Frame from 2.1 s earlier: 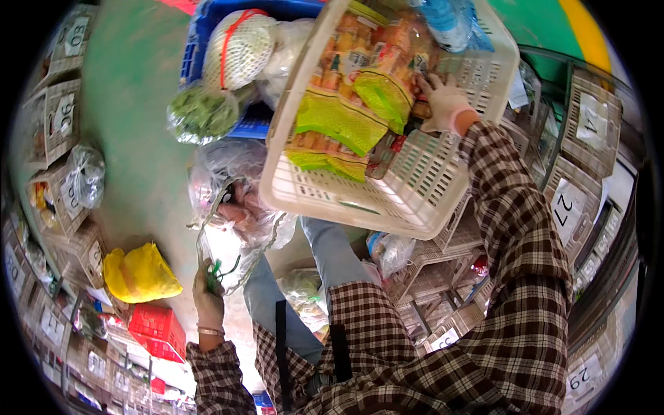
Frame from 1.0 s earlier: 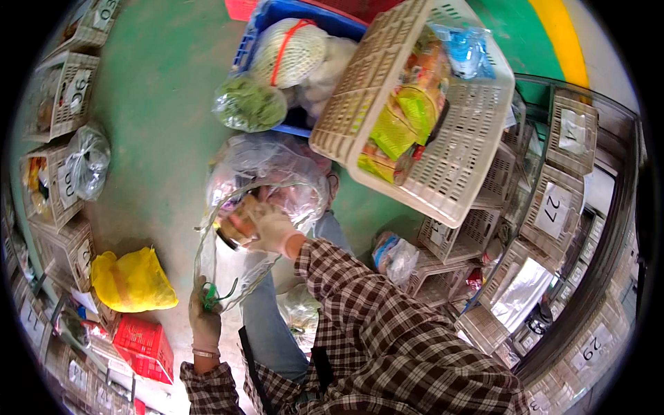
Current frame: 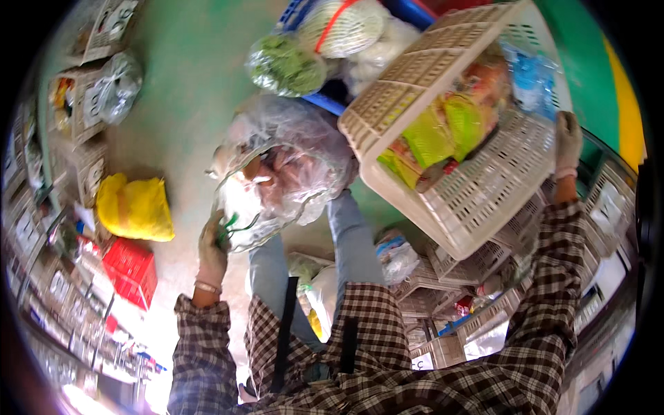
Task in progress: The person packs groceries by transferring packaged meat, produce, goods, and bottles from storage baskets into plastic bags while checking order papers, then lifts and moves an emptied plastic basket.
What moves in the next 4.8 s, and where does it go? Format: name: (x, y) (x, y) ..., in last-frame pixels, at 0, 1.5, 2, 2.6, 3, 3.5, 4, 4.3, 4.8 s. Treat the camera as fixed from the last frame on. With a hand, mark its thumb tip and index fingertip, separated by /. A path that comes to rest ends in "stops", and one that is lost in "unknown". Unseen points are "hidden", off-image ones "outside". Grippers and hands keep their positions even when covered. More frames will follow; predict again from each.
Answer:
large clear plastic bag: (280, 168) (289, 157) (294, 178) (270, 160) (278, 169) (268, 166) (282, 170) (280, 167) (270, 170)
blue plastic package: (531, 81) (297, 188) (319, 136) stops
dark sauce bottle with red label: (481, 143) hidden hidden (473, 143) (484, 174) (288, 194) (297, 159) (292, 166) (292, 166)
yellow-green bread pack: (475, 102) (475, 102) (475, 102) (475, 102) (475, 102) (475, 102) (475, 102) (475, 102) (494, 121)
left hand: (216, 229)/(222, 214) (205, 258)/(217, 256) (187, 269)/(202, 270) (226, 232)/(226, 211) (223, 227)/(232, 207) (200, 229)/(213, 220) (205, 245)/(207, 225) (210, 224)/(220, 215) (223, 220)/(231, 213)
right hand: (558, 113)/(558, 111) (308, 156)/(306, 146) (377, 189)/(378, 178) (436, 162)/(440, 164) (485, 200)/(482, 213) (290, 223)/(292, 229) (303, 202)/(314, 198) (427, 182)/(460, 166) (473, 128)/(479, 132)

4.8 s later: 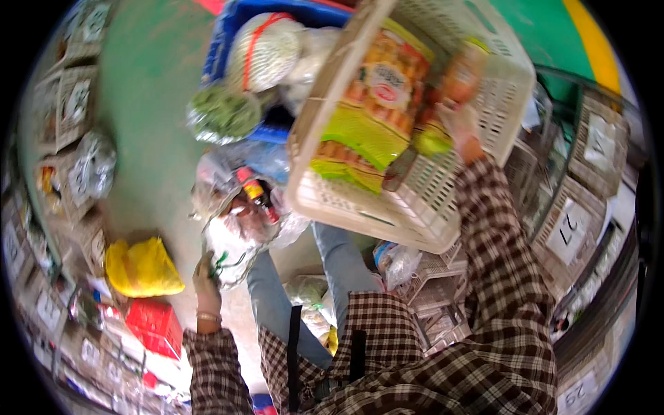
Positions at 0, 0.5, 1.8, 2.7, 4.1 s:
yellow-green bread pack: (453, 95) (487, 197) (238, 183) stops
yellow-green bread pack: (379, 99) (379, 99) (379, 99) (405, 94) (284, 212)
left hand: (208, 264)/(215, 255) (195, 261)/(205, 253) (188, 280)/(186, 264) (214, 251)/(215, 241) (198, 270)/(201, 258)
right hand: (436, 109)/(445, 111) (528, 263)/(513, 241) (303, 244)/(312, 236) (437, 87)/(429, 83) (345, 176)/(346, 173)

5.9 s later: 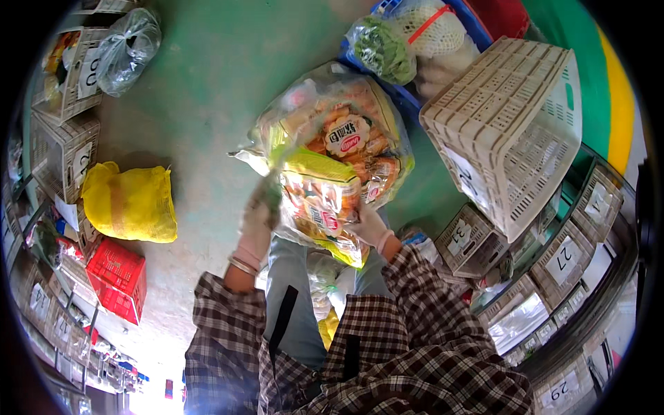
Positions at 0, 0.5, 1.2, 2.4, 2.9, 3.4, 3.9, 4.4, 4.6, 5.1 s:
large clear plastic bag: (327, 145) (361, 151) (386, 182) (414, 318) (415, 301) (471, 301) (471, 301) (471, 301) (471, 301) hidden
beige plastic basket numbered 26: (503, 130) (503, 130) (503, 130) (503, 130) (503, 130) (514, 133) (512, 140) (597, 284) (603, 322) (611, 318)
yellow-green bread pack: (320, 205) (296, 171) (390, 280) (390, 280) (390, 280) (390, 280) hidden hidden hidden hidden
left hand: (258, 191)/(264, 169) (324, 220)/(329, 211) (284, 195)/(284, 184) (428, 288)/(423, 280) (420, 289)/(425, 279) (535, 155)/(551, 125) (493, 141)/(492, 126) (621, 271)/(626, 259) unknown
right hand: (342, 217)/(345, 192) (318, 167)/(333, 145) (408, 167)/(401, 165) (358, 323)/(356, 325) (354, 309)/(355, 306) (451, 258)/(452, 264) (513, 243)/(512, 237) (540, 362)/(545, 356) (564, 377)/(562, 375) unknown

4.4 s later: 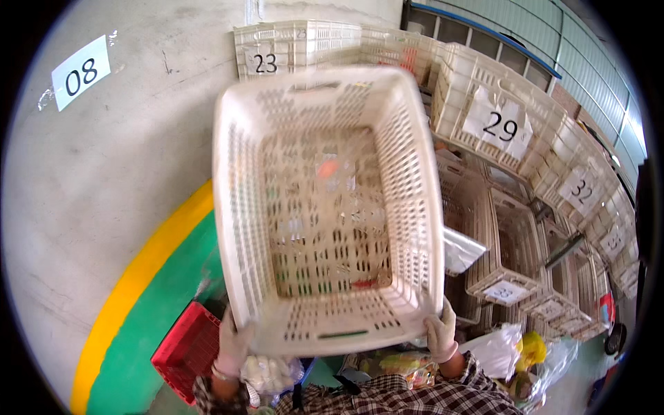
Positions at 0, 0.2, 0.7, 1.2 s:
beige plastic basket numbered 26: (328, 213) (360, 148) (349, 113) (349, 92)
left hand: (255, 323)/(246, 300) (240, 212)/(234, 197) (247, 74)/(239, 69) (289, 405)/(284, 406)
right hand: (429, 322)/(432, 292) (447, 265)/(458, 232) (404, 51)/(408, 39) (406, 49)/(404, 41)

